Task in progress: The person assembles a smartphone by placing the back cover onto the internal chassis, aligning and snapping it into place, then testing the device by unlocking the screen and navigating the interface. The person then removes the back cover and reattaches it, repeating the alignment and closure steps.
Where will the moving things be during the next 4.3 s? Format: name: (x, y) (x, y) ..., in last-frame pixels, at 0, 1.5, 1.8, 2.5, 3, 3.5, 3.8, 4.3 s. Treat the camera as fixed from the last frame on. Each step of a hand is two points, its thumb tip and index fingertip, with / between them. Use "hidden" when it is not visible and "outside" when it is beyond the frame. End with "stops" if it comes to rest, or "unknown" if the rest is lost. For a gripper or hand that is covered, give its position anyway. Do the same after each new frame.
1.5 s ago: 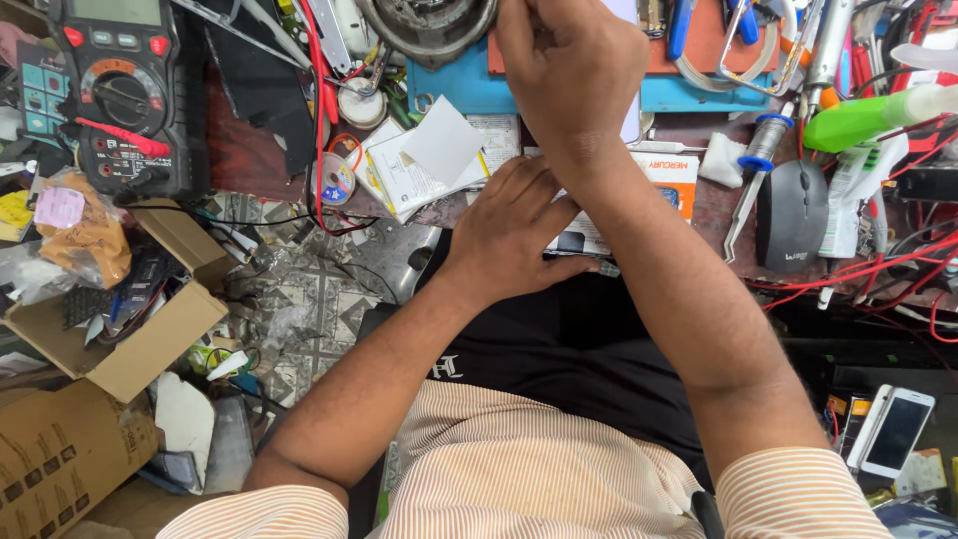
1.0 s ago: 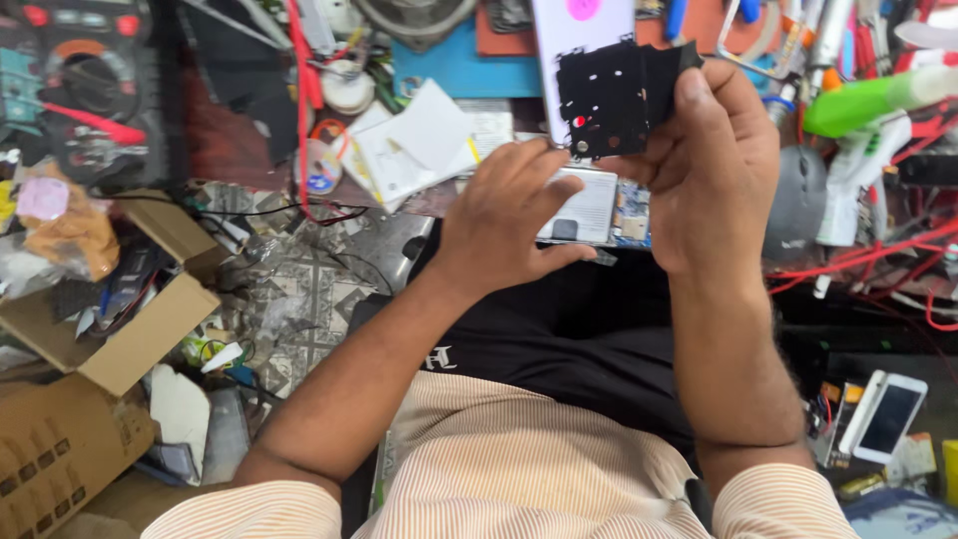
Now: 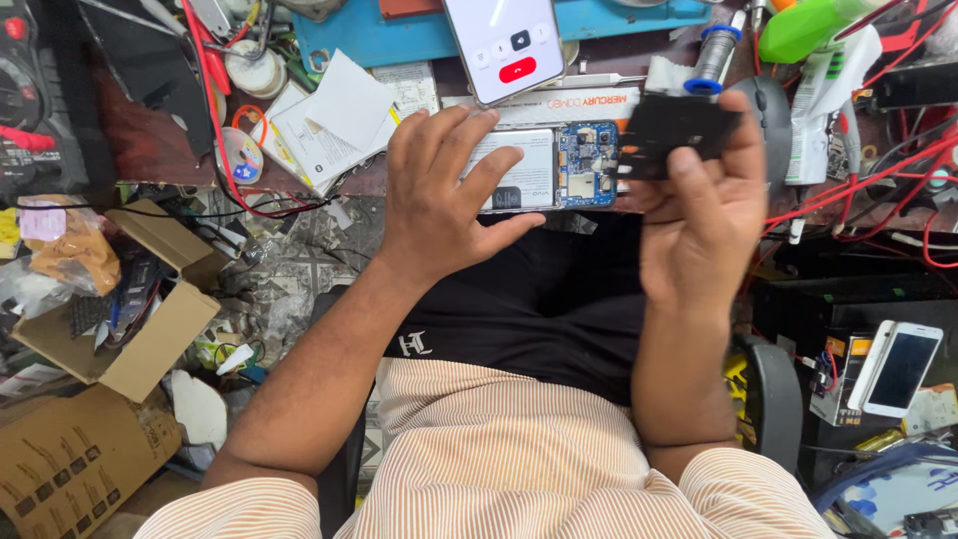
black plastic motherboard cover: (674, 138) (559, 213) (592, 247) (576, 259) (558, 256) (561, 259) (569, 261) (574, 263)
left hand: (541, 222)/(512, 157) (552, 207)/(548, 175) (561, 278)/(577, 275) (539, 294)/(558, 295) (531, 290)/(543, 289) (537, 291)/(542, 291) stops
right hand: (683, 153)/(727, 96) (559, 256)/(637, 169) (609, 251)/(657, 240) (684, 237)/(704, 236) (621, 238)/(656, 245) (596, 244)/(625, 255) (592, 236)/(594, 250) (596, 243)/(622, 264)

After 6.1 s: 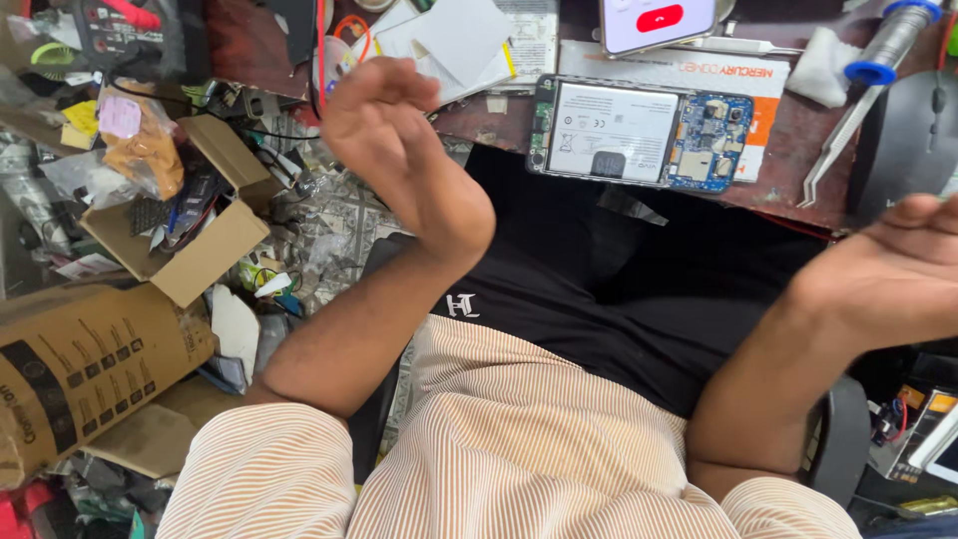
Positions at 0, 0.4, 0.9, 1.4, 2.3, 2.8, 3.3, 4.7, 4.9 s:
black plastic motherboard cover: hidden (700, 200) (704, 175) (638, 166) (638, 145) (638, 149) (636, 170) (641, 181) (634, 185)
left hand: (412, 123)/(380, 80) (526, 110)/(529, 105) (550, 102)/(549, 68) (573, 78)/(573, 57) (575, 67)/(574, 50) (575, 74)/(574, 60) (568, 85)/(572, 67) (615, 160)/(625, 102) (606, 160)/(616, 104)

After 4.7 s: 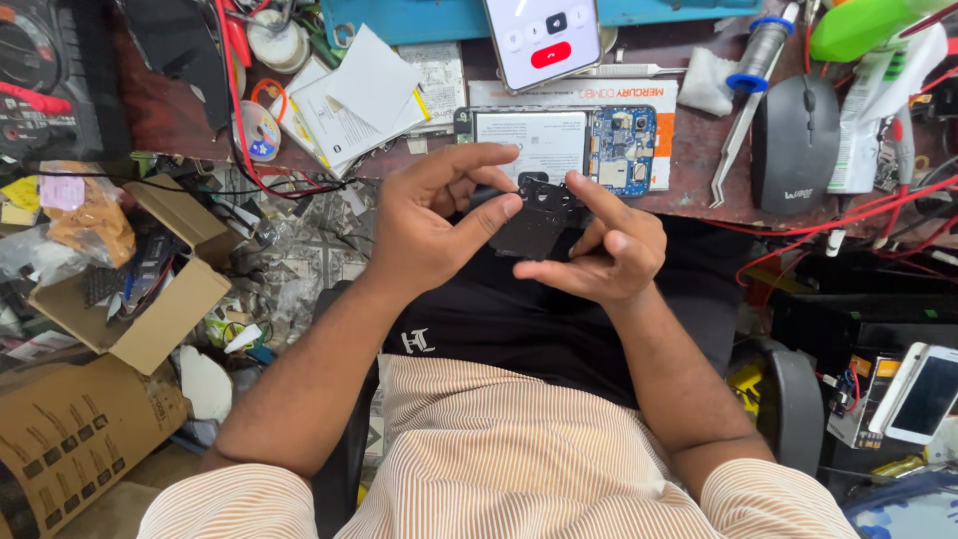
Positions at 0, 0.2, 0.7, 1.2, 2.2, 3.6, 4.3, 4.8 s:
black plastic motherboard cover: (539, 219) (533, 223) (526, 222) (551, 226) (525, 232) (528, 247) stops
left hand: (512, 202)/(511, 150) (505, 203)/(505, 153) (500, 200)/(499, 159) (512, 223)/(514, 169) (497, 221)/(491, 171) (512, 232)/(508, 183) stops
right hand: (518, 271)/(620, 220) (522, 297)/(636, 230) (516, 270)/(622, 216) (549, 274)/(670, 202) (513, 273)/(543, 234) stops

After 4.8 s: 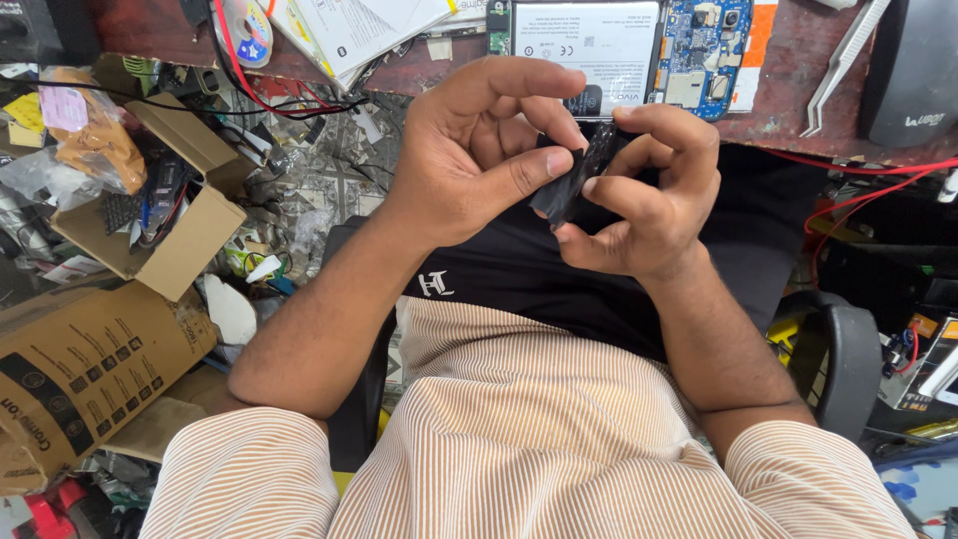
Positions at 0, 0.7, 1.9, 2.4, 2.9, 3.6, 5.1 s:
black plastic motherboard cover: (579, 175) (593, 183) (640, 179) (622, 182) (633, 175) (615, 184) (601, 206)
left hand: (559, 156)/(560, 88) (558, 158)/(562, 89) (585, 186)/(612, 114) (616, 274)/(630, 122) (621, 270)/(630, 145) (615, 231)/(641, 148) (609, 245)/(651, 144)
right hand: (550, 214)/(596, 171) (573, 235)/(695, 188) (637, 229)/(718, 182) (614, 243)/(696, 185) (633, 247)/(733, 175) (614, 244)/(701, 181) (602, 256)/(690, 155)

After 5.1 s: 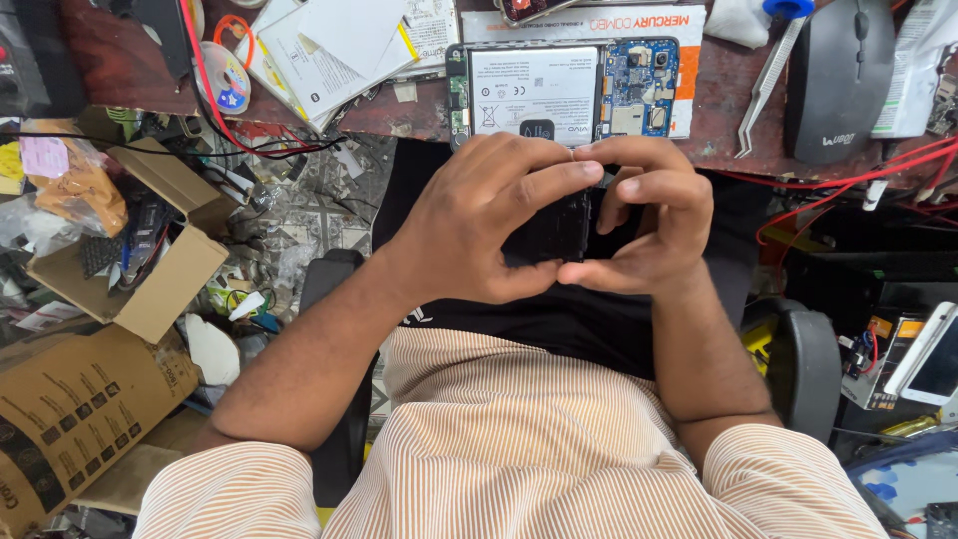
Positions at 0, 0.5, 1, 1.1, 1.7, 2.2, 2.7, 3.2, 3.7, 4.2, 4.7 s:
black plastic motherboard cover: (554, 228) (530, 239) (493, 155) (484, 144) (508, 163) (543, 237) (575, 305) (577, 330) (575, 338) (573, 300) (556, 292)
smartphone with exposed battery and board: (563, 91) (563, 91) (563, 91) (563, 91) (593, 131) (652, 160) (633, 149) (630, 174) (615, 190) (596, 149) (612, 148)
left hand: (566, 263)/(588, 170) (546, 237)/(571, 142) (548, 184)/(510, 77) (548, 176)/(512, 67) (561, 190)/(535, 95) (564, 285)/(612, 198) (549, 232)/(615, 219) (521, 224)/(639, 263) (499, 201)/(632, 256) (512, 220)/(608, 228) (519, 214)/(595, 227)
right hand: (560, 273)/(629, 178) (578, 271)/(639, 177) (616, 158)/(665, 145) (630, 156)/(676, 145) (619, 281)/(636, 246) (718, 275)/(662, 163) (633, 239)/(670, 140) (735, 236)/(666, 210) (699, 251)/(666, 226) (616, 251)/(639, 140) (605, 235)/(625, 154)

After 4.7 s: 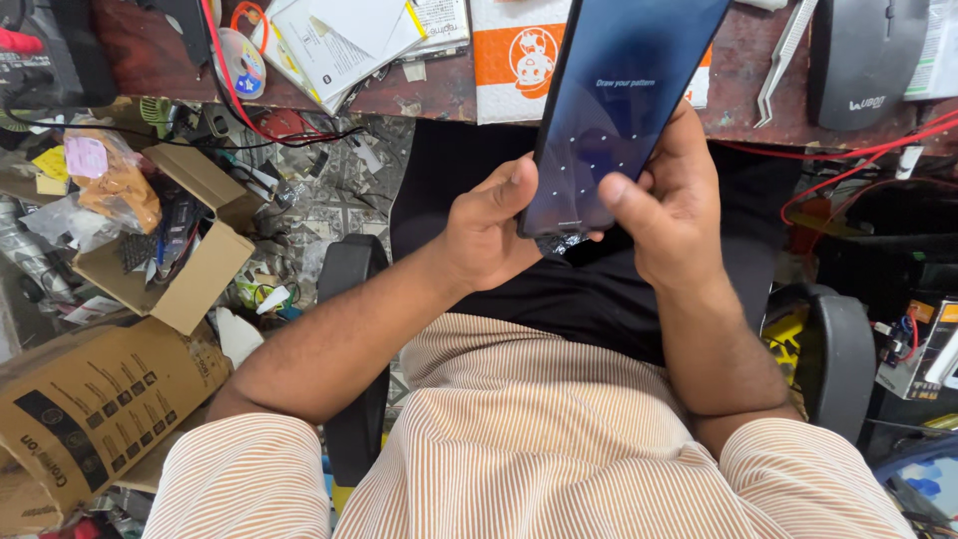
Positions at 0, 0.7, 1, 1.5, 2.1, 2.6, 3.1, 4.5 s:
black plastic motherboard cover: (558, 243) (560, 237) (559, 237) (563, 237) (547, 237) (543, 232) stops
smartphone with exposed battery and board: (620, 97) (644, 99) (617, 101) (622, 103) (614, 94) (602, 97) stops
left hand: (518, 158)/(600, 176) (545, 174)/(604, 178) (522, 158)/(596, 170) (530, 158)/(608, 176) (513, 150)/(592, 174) (502, 151)/(589, 158) (494, 131)/(589, 144) (503, 128)/(594, 145)
right hand: (608, 180)/(631, 97) (606, 159)/(630, 98) (625, 169)/(626, 110) (583, 198)/(626, 98) (616, 182)/(677, 73) (577, 220)/(633, 155) (579, 229)/(586, 164) (606, 192)/(645, 85)

